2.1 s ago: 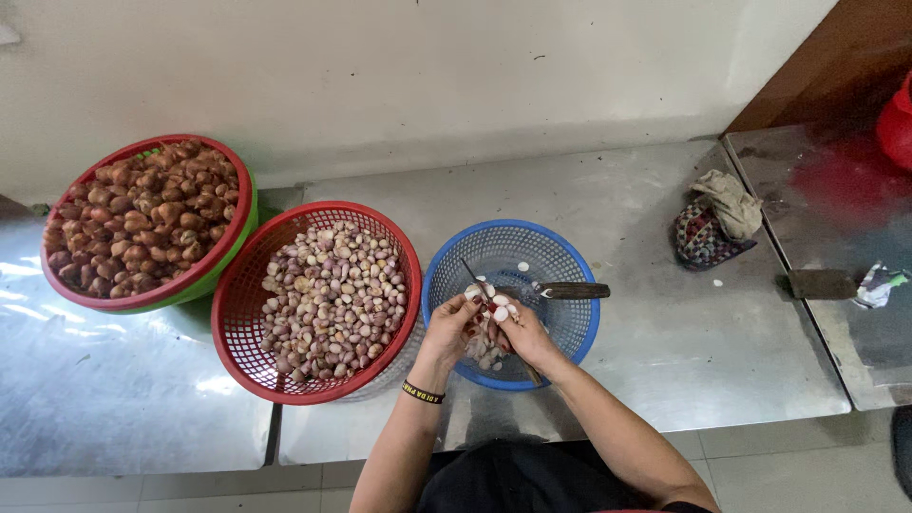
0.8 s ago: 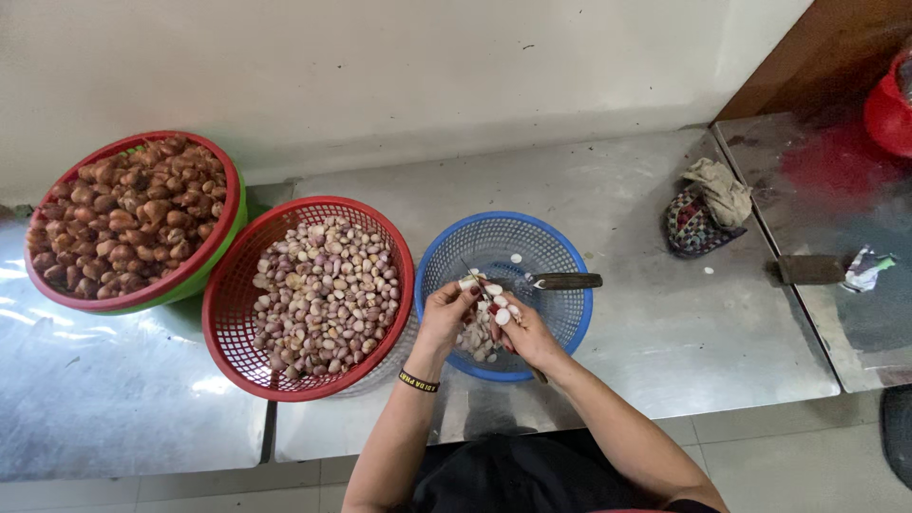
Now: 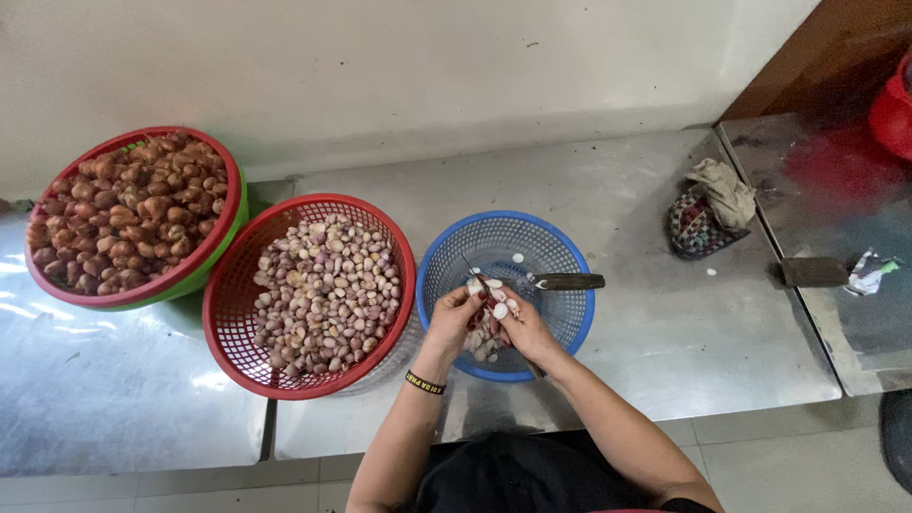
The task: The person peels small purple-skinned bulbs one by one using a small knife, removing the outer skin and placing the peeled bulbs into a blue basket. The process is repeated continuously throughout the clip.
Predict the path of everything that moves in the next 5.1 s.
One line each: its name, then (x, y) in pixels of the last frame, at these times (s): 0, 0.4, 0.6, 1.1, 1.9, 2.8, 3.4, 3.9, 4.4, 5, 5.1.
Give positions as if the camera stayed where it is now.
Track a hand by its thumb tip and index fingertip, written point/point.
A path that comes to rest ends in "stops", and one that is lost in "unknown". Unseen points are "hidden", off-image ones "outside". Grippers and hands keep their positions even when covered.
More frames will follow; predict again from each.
left hand: (486, 284)/(492, 287) (480, 275)/(487, 278) (488, 280)/(494, 280) (499, 293)/(496, 289) (351, 260)/(352, 247) (480, 289)/(489, 284) (474, 283)/(484, 279) (476, 281)/(486, 275) (484, 294)/(494, 287) stops
right hand: (494, 303)/(482, 281) (506, 307)/(492, 304) (506, 308)/(493, 292) (510, 297)/(502, 301) (505, 299)/(498, 326) (498, 328)/(492, 295) (495, 332)/(486, 296) (494, 321)/(487, 286) (493, 311)/(486, 277) stops

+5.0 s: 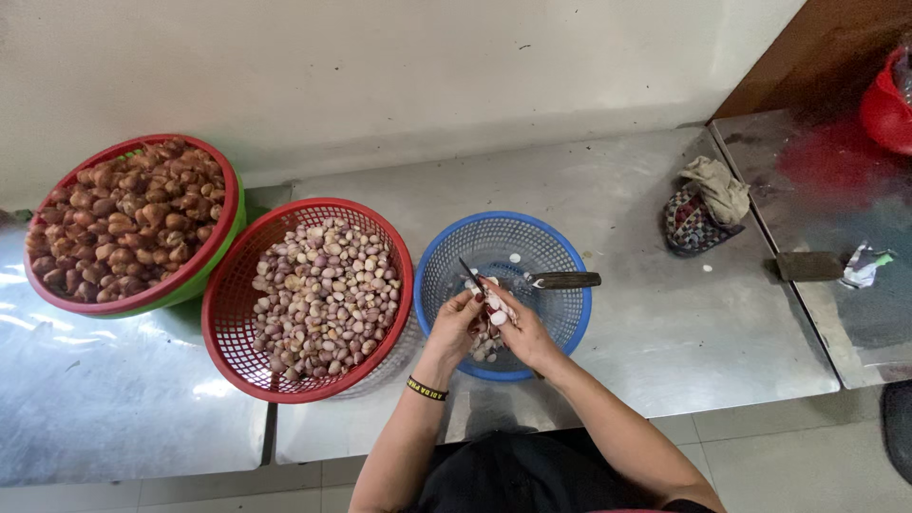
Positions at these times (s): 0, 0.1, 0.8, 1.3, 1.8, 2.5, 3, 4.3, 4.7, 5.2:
small dark knife with wooden handle: (497, 311) (495, 310) (501, 316) (505, 319) (503, 318) (511, 312) (513, 312) (509, 328) stops
left hand: (482, 288)/(492, 287) (483, 289)/(493, 288) (481, 279)/(489, 277) (478, 274)/(487, 275) (478, 281)/(492, 284) (498, 296)/(502, 296) (460, 295)/(463, 286) (483, 300)/(488, 294) (488, 302)/(496, 297) (487, 295)/(494, 291)
right hand: (490, 312)/(484, 281) (491, 312)/(483, 282) (497, 314)/(490, 284) (505, 308)/(498, 329) (504, 307)/(495, 324) (506, 301)/(496, 303) (509, 299)/(501, 314) (494, 312)/(488, 331) (500, 321)/(495, 291) (504, 325)/(495, 295)

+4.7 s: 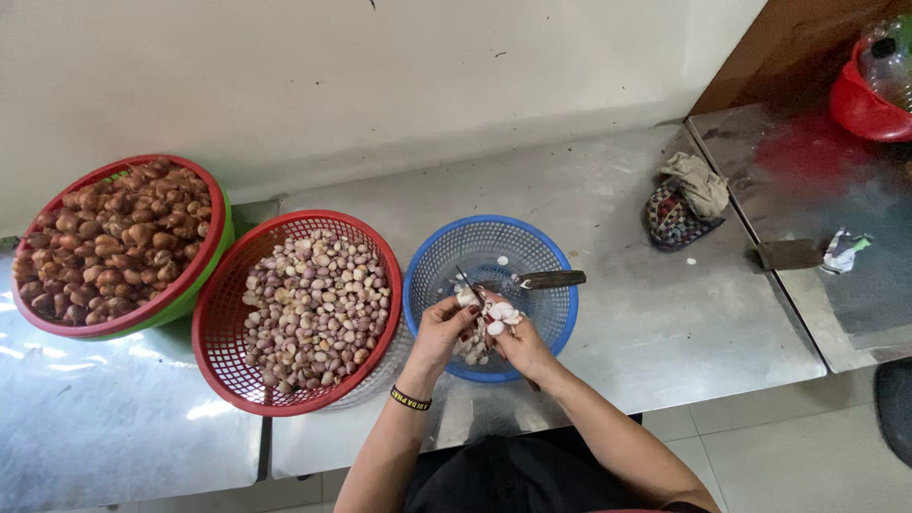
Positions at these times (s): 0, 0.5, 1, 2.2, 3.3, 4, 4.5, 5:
left hand: (475, 304)/(482, 299) (473, 297)/(480, 292) (471, 294)/(479, 286) (469, 281)/(474, 282) (472, 291)/(479, 287) (469, 282)/(478, 283) (477, 288)/(486, 294) (482, 287)/(491, 291)
right hand: (488, 322)/(482, 293) (492, 326)/(482, 297) (490, 328)/(480, 297) (492, 317)/(482, 323) (491, 317)/(486, 332) (493, 315)/(481, 317) (488, 303)/(476, 308) (497, 313)/(484, 297)

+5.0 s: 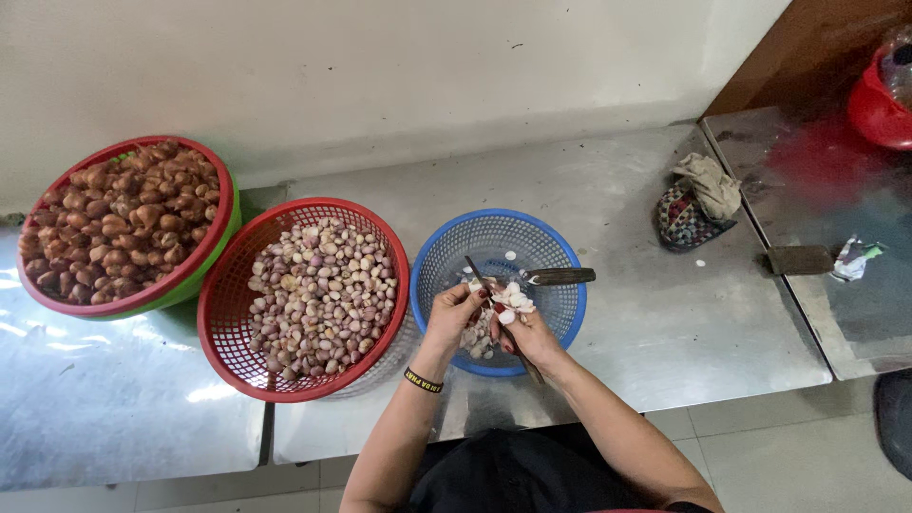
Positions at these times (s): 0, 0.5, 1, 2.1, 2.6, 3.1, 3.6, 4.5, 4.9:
small pale peeled shallot: hidden hidden hidden (431, 281) (465, 282) (466, 287) (467, 285) (472, 289) (474, 290)
left hand: (488, 283)/(496, 288) (482, 280)/(487, 286) (497, 291)/(501, 292) (438, 285)/(445, 278) (475, 291)/(481, 283) (478, 298)/(482, 287) (477, 293)/(484, 281) (483, 291)/(492, 283) (486, 288)/(496, 280)
right hand: (501, 309)/(488, 293) (504, 308)/(499, 325) (503, 297)/(496, 319) (498, 309)/(489, 320) (496, 314)/(487, 333) (494, 327)/(488, 321) (495, 329)/(488, 322) (491, 312)/(485, 307) (490, 313)/(486, 310)

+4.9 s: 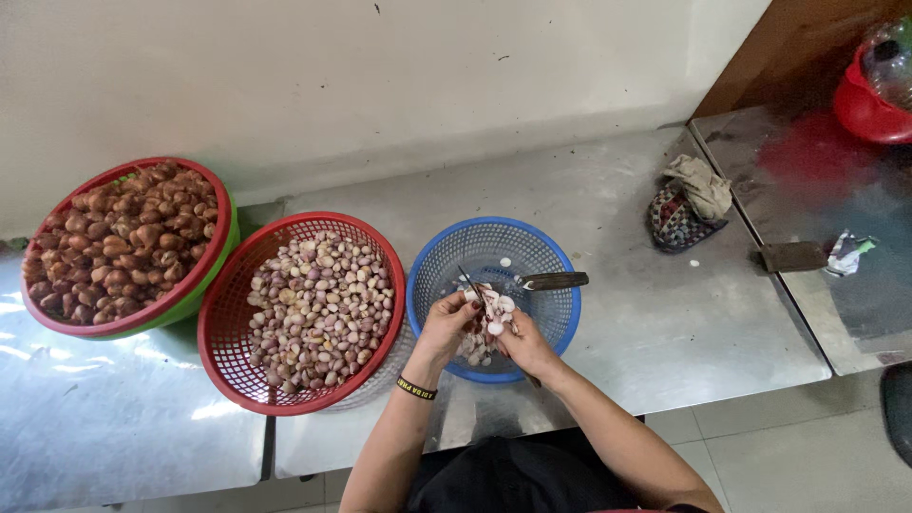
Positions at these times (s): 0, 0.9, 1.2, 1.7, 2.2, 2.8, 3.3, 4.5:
small dark knife with wooden handle: (496, 321) (498, 329) (499, 327) (499, 329) (493, 322) (499, 327) (500, 329) (519, 315)
left hand: (483, 293)/(493, 285) (475, 286)/(485, 281) (477, 289)/(488, 286) (474, 285)/(483, 283) (483, 295)/(491, 292) (488, 296)/(490, 301) (483, 291)/(489, 294) (449, 289)/(447, 286)
right hand: (488, 318)/(485, 315) (492, 321)/(486, 324) (487, 319)/(485, 322) (496, 320)/(487, 325) (490, 316)/(480, 308) (498, 316)/(491, 329) (499, 316)/(494, 339) (515, 304)/(506, 311)

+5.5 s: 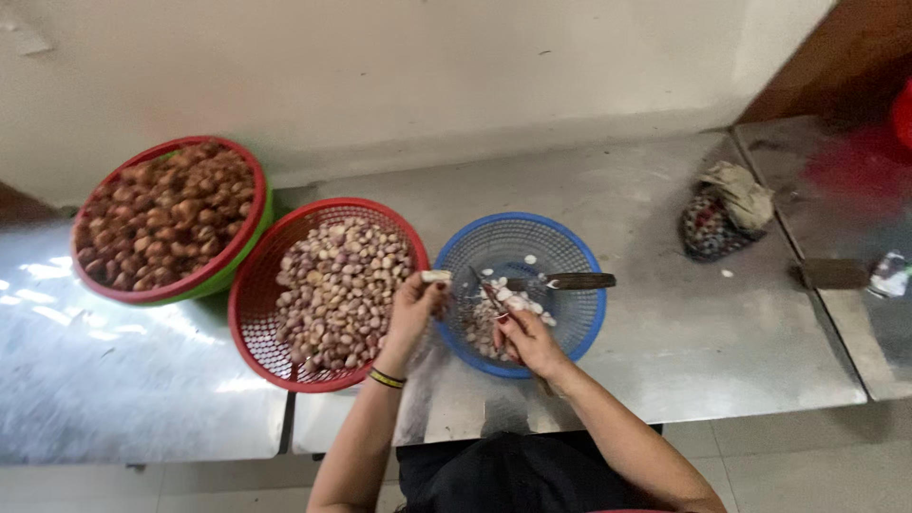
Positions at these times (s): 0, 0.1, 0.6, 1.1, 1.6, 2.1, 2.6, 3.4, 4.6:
small pale peeled shallot: (436, 276) (460, 281) (472, 287) (470, 294) (472, 289) stops
left hand: (443, 279)/(449, 274) (467, 281)/(474, 282) (483, 301)/(488, 294) (485, 310)/(488, 301) (484, 304)/(488, 294) (482, 297)/(491, 289) (489, 306)/(497, 298) (482, 306)/(491, 298) (484, 295)/(495, 289)
right hand: (501, 320)/(494, 326) (499, 322)/(493, 334) (502, 332)/(497, 337) (503, 335)/(497, 321) (503, 338)/(496, 317) (499, 325)/(493, 321) (503, 325)/(496, 307) (503, 335)/(499, 334) (503, 324)/(495, 293)

